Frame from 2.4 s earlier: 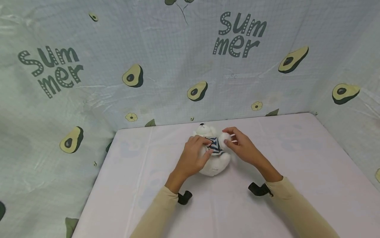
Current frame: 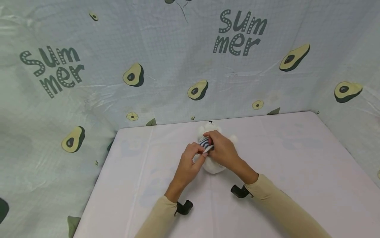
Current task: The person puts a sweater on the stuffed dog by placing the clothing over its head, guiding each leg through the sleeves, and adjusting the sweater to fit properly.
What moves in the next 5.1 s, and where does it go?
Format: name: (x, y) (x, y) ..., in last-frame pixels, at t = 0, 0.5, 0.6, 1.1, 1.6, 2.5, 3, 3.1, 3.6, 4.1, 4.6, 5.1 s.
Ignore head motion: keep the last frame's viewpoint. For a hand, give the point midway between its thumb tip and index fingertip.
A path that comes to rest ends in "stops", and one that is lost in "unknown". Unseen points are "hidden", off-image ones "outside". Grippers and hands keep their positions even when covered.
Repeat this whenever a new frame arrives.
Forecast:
left hand: (204, 153) (194, 149) (196, 150) (196, 148) (195, 148) (198, 146) (199, 146) (198, 147) (193, 146) (192, 144) (197, 156) (190, 154)
right hand: (203, 143) (205, 142) (206, 141) (206, 140) (205, 142) (207, 142) (205, 144) (205, 145) (205, 146) (219, 150) (220, 153) (225, 153)

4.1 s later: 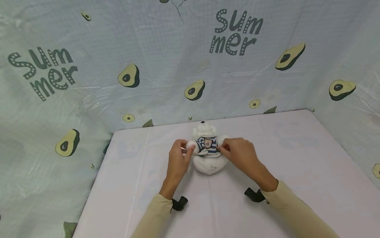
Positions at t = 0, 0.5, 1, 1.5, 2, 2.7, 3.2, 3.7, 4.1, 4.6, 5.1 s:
white stuffed dog: (208, 148) (207, 149) (208, 150) (207, 149) (206, 150) (206, 150) (207, 144) (207, 141) (211, 146) (210, 148) (210, 151)
blue and white striped sweater: (207, 146) (207, 148) (206, 149) (205, 147) (203, 147) (204, 148) (205, 149) (207, 153) (210, 159) (210, 162) (210, 165)
left hand: (190, 145) (195, 157) (188, 155) (189, 145) (191, 144) (193, 145) (198, 144) (198, 146) (200, 152) (200, 156) (199, 156)
right hand: (217, 150) (218, 153) (223, 153) (216, 136) (211, 140) (213, 144) (214, 141) (215, 143) (218, 149) stops

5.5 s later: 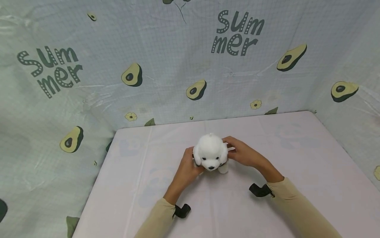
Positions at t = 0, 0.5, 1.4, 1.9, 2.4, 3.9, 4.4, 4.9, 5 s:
blue and white striped sweater: (222, 163) (221, 158) (216, 153) (217, 151) (219, 151) stops
left hand: (200, 157) (197, 154) (201, 156) (203, 155) (204, 155) (204, 157) (205, 160) (205, 163) (199, 160)
right hand: (218, 149) (219, 146) (221, 146) (225, 146) (226, 145) (223, 138) (224, 141) (225, 143) (223, 146)

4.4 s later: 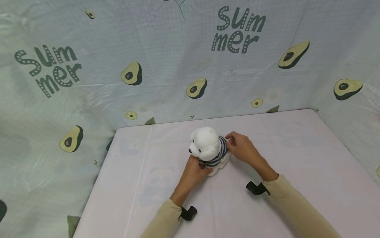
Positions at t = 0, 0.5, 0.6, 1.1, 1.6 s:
blue and white striped sweater: (218, 153) (221, 153) (220, 153) (218, 159) (211, 164)
left hand: (205, 159) (205, 162) (200, 159) (194, 151) (197, 155)
right hand: (224, 141) (225, 142) (224, 145) (214, 155) (216, 150)

